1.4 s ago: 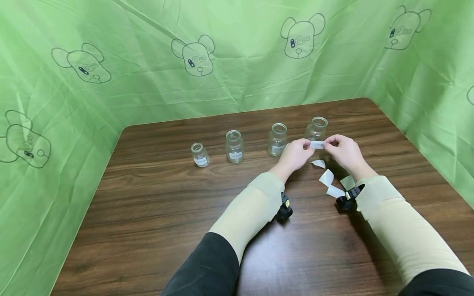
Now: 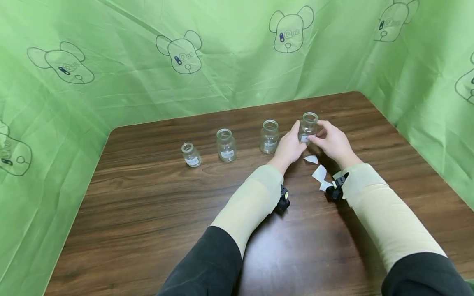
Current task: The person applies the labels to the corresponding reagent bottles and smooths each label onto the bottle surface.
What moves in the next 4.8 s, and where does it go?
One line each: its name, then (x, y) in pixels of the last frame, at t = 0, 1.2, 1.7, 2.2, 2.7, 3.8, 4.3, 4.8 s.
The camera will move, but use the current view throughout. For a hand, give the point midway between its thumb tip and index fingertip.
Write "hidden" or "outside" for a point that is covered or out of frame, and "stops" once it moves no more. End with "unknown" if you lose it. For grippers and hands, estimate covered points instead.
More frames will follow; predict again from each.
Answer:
left hand: (301, 131) (306, 135) (309, 138) (306, 138) (306, 135) (305, 134) (309, 133) (303, 128)
right hand: (313, 130) (322, 135) (318, 139) (319, 138) (321, 135) (319, 135) (325, 132) (336, 126)

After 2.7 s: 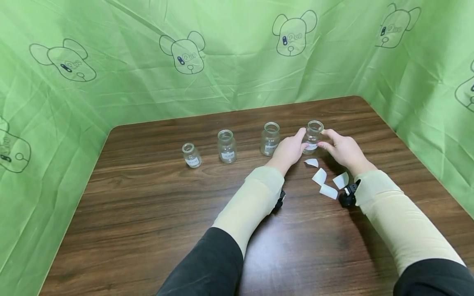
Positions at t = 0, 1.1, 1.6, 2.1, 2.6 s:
left hand: (308, 138) (306, 137) (310, 135) (304, 131) (273, 114)
right hand: (322, 138) (320, 138) (326, 136) (337, 130) (335, 129)

